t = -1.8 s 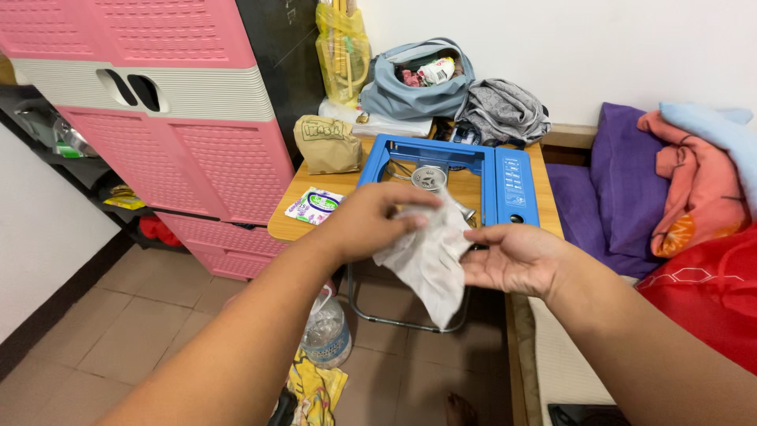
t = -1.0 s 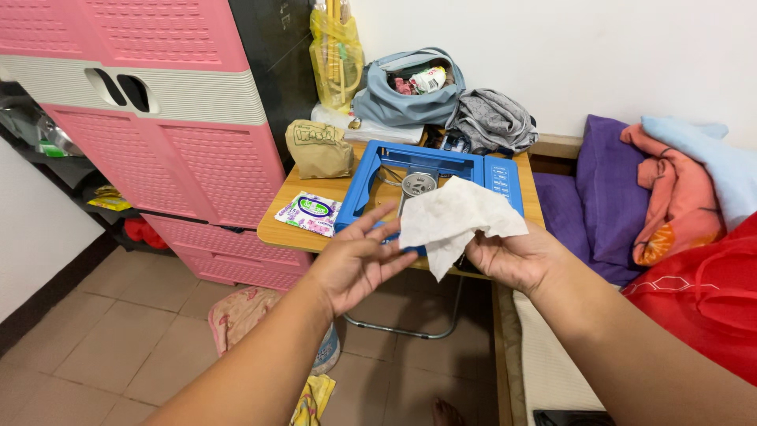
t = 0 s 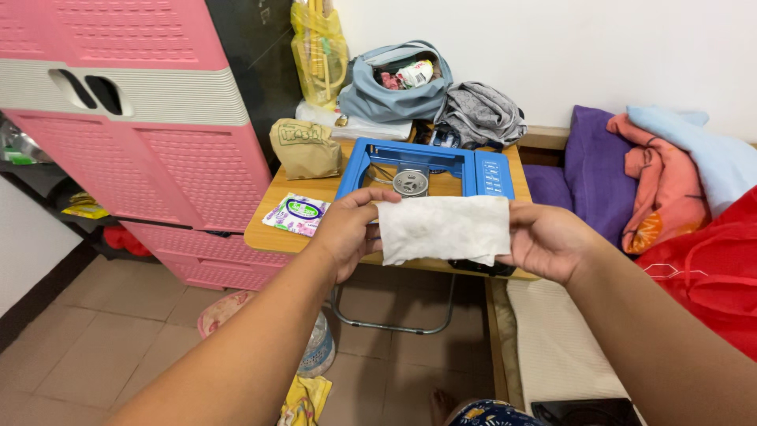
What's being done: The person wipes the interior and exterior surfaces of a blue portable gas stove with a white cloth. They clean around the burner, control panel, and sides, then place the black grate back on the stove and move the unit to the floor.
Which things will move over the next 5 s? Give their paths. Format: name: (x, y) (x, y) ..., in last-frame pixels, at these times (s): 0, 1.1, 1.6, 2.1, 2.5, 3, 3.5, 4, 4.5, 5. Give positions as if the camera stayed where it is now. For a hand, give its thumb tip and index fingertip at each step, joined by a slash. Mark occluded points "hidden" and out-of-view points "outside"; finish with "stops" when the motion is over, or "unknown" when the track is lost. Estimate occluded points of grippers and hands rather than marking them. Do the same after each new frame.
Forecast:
white cloth wipe: (444, 230) (498, 156) (527, 181) (528, 193) (534, 185) (532, 152) (490, 172) (513, 161) (490, 163) (518, 161)
left hand: (386, 208)/(396, 199) (502, 196)/(484, 187) (477, 181)/(476, 185) (425, 126)/(428, 129) (488, 171)/(476, 167) (462, 177)/(458, 177) (479, 192)/(466, 189) (483, 203)/(468, 194) (492, 194)/(475, 190) (495, 195)/(477, 193)
right hand: (500, 208)/(479, 205) (498, 168)/(491, 161) (534, 178)/(527, 172) (522, 202)/(526, 190) (527, 175)/(523, 172) (530, 151)/(526, 150) (492, 182)/(478, 182) (508, 169)/(503, 161) (496, 182)/(484, 170) (517, 170)/(512, 164)

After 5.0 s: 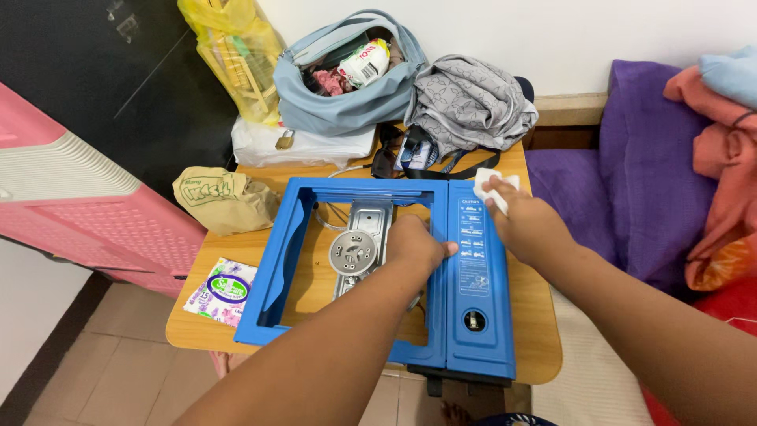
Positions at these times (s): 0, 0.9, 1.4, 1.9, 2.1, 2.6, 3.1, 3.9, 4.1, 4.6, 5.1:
white cloth wipe: (493, 188) (484, 189) (465, 186) (457, 203) (449, 228) (427, 411) (449, 409) (338, 357) (274, 347) (323, 368) (268, 302)
blue portable gas stove: (382, 270) (382, 270) (382, 270) (382, 270) (382, 270) (382, 270) (382, 270) (377, 263) (385, 268) (401, 264) (416, 252)
left hand: (456, 248)/(435, 241) (458, 251)/(434, 241) (459, 252)/(436, 243) (433, 325)/(411, 254) (421, 386)/(409, 292) outside/(370, 350) (318, 402)/(328, 395) (234, 348)/(232, 311) (231, 355)/(233, 313) (278, 350)/(276, 327) (266, 341)/(275, 337)
right hand: (489, 205)/(487, 189) (482, 203)/(476, 185) (455, 208)/(445, 182) (449, 229)/(436, 204) (442, 261)/(426, 234) (454, 378)/(415, 361) (490, 391)/(455, 363) (316, 390)/(323, 337) (274, 383)/(254, 335) (325, 401)/(304, 349) (260, 335)/(248, 319)

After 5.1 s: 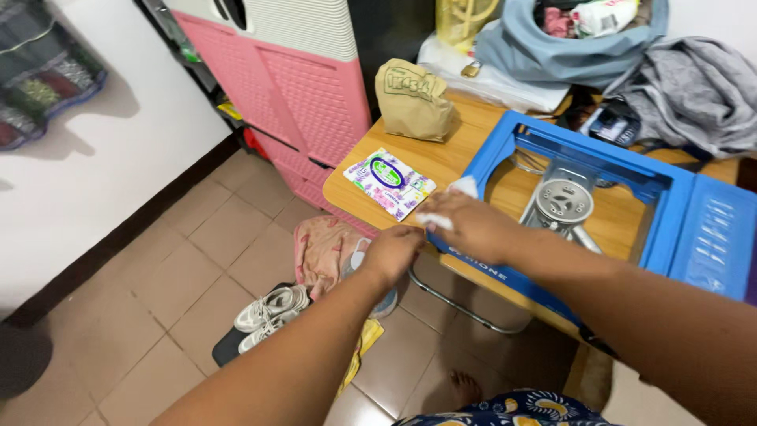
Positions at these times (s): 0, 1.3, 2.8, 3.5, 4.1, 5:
white cloth wipe: (451, 204) (511, 124) (376, 186) (451, 206) (536, 126) (509, 153)
blue portable gas stove: (591, 225) (592, 236) (602, 229) (594, 232) (608, 222) (616, 212)
left hand: (426, 239)/(426, 241) (451, 239)/(424, 233) (356, 176)/(362, 172) (449, 212)/(433, 208) (492, 224)/(453, 186) (493, 226)/(460, 191)
right hand: (434, 229)/(421, 213) (495, 141)/(487, 126) (505, 149)/(494, 140) (528, 141)/(523, 121) (553, 125)/(540, 115) (522, 169)/(507, 168)

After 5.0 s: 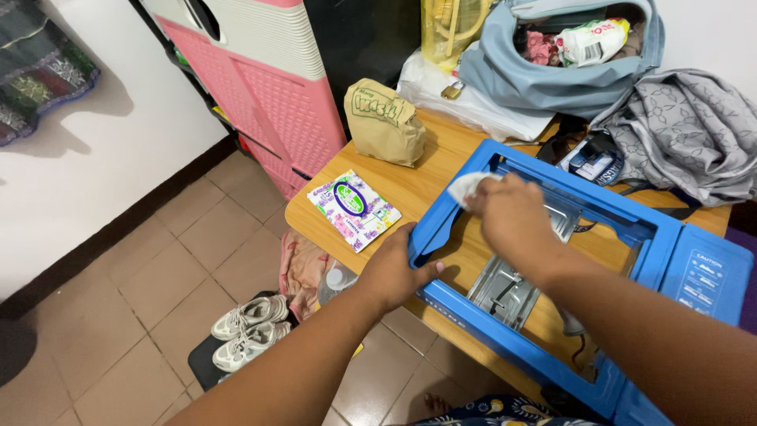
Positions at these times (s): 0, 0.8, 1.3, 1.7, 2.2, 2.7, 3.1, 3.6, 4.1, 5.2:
white cloth wipe: (471, 188) (457, 195) (449, 200) (484, 158) (452, 191) (445, 242) (425, 232) (456, 209) (461, 208) (481, 173)
blue portable gas stove: (574, 263) (567, 263) (570, 268) (566, 269) (562, 266) (561, 270) (561, 270) (561, 270) (553, 268) (554, 279)
left hand: (442, 268)/(415, 226) (440, 269)/(413, 226) (442, 272)/(415, 236) (443, 276)/(413, 231) (434, 298)/(381, 230) (397, 235)/(389, 201) (420, 245)/(412, 223) (400, 247)/(404, 220) (423, 279)/(399, 242) (426, 285)/(404, 248)
right hand: (482, 206)/(469, 203) (469, 223)/(452, 220) (473, 235)/(439, 213) (487, 202)/(463, 165) (466, 235)/(431, 203) (455, 224)/(437, 213) (464, 201)/(433, 192) (458, 216)/(460, 196) (459, 229)/(460, 213) (476, 176)/(477, 168)

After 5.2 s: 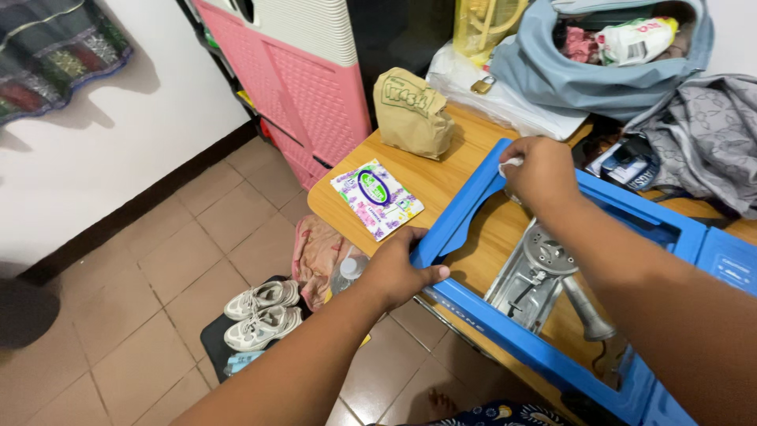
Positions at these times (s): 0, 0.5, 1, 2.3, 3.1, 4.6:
white cloth wipe: (510, 166) (492, 161) (496, 149) (475, 212) (449, 259) (500, 154)
left hand: (447, 275)/(425, 236) (447, 272)/(422, 233) (446, 279)/(408, 223) (420, 232)/(419, 220) (426, 244)/(421, 230) (472, 223)/(450, 183)
right hand: (505, 169)/(506, 160) (495, 164)/(478, 155) (505, 151)/(488, 142) (497, 218)/(482, 203) (454, 254)/(449, 241) (511, 144)/(510, 133)

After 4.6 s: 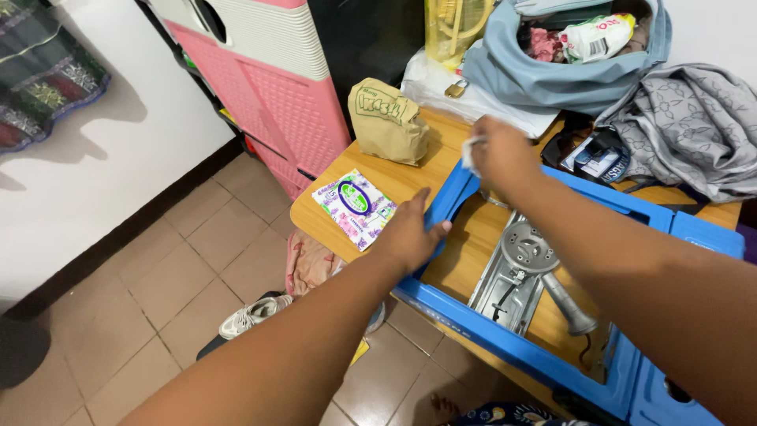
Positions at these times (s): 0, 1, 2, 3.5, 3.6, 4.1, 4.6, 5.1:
white cloth wipe: (472, 154) (462, 145) (641, 206) (610, 346) (609, 351) (605, 339) (644, 297) (585, 290)
blue portable gas stove: (562, 275) (561, 267) (574, 286) (560, 284) (560, 285) (558, 284) (556, 282) (515, 298)
left hand: (450, 224)/(426, 187) (449, 225)/(433, 187) (454, 227)/(439, 190) (452, 227)/(439, 186) (452, 227)/(439, 187) (454, 227)/(441, 184) (448, 219)/(433, 178) (558, 287)/(569, 282)
right hand: (481, 144)/(479, 134) (463, 141)/(467, 141) (649, 209)/(635, 196) (619, 337)/(576, 316) (621, 339)/(573, 316) (614, 328)/(563, 298) (673, 283)/(638, 253) (624, 273)/(619, 247)

